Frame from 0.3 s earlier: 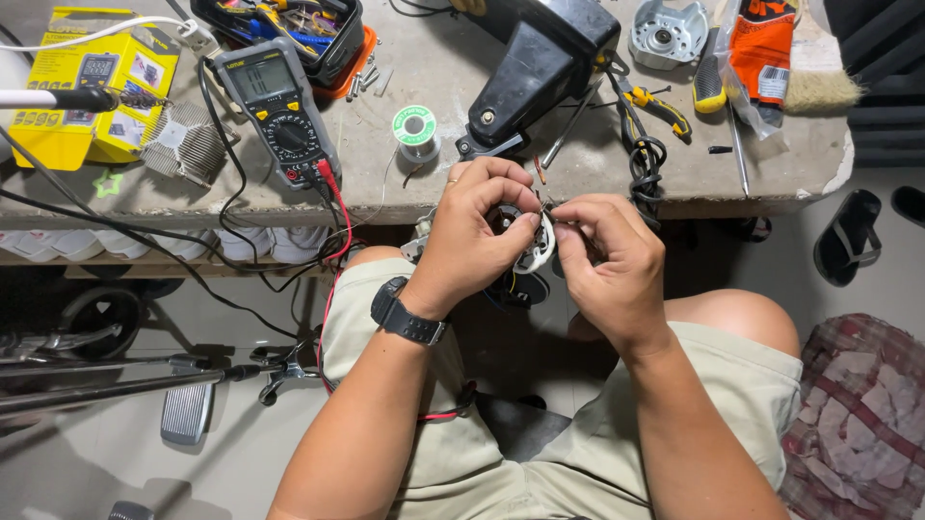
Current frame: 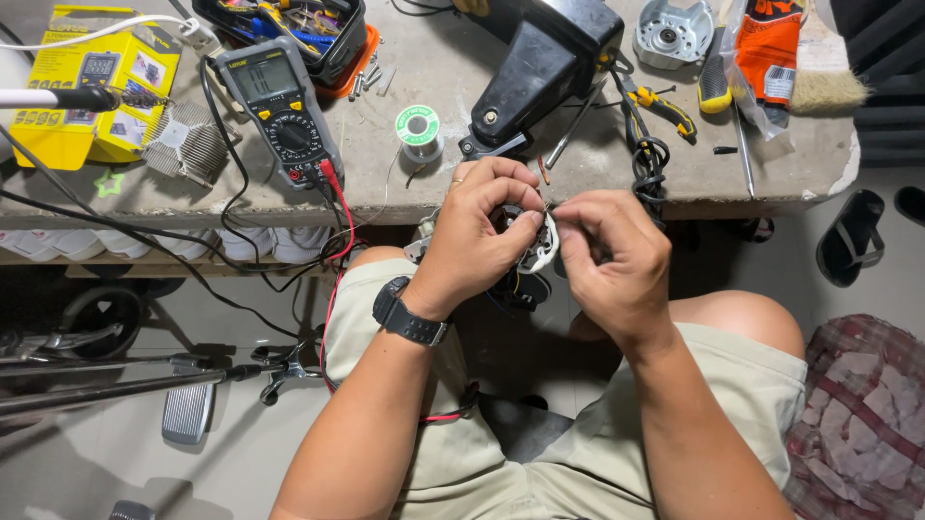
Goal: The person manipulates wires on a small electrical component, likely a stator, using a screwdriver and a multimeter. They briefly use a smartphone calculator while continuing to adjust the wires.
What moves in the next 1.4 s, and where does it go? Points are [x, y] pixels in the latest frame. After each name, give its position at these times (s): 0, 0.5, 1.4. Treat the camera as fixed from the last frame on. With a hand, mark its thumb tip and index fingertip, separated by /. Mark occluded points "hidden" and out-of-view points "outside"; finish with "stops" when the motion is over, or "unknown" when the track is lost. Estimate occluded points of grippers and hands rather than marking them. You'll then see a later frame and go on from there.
tiny component with thin wire leads: [556, 211] [570, 196] [553, 207]
right hand: [564, 218]/[557, 213] [584, 202]/[575, 199] [564, 212]/[555, 210]

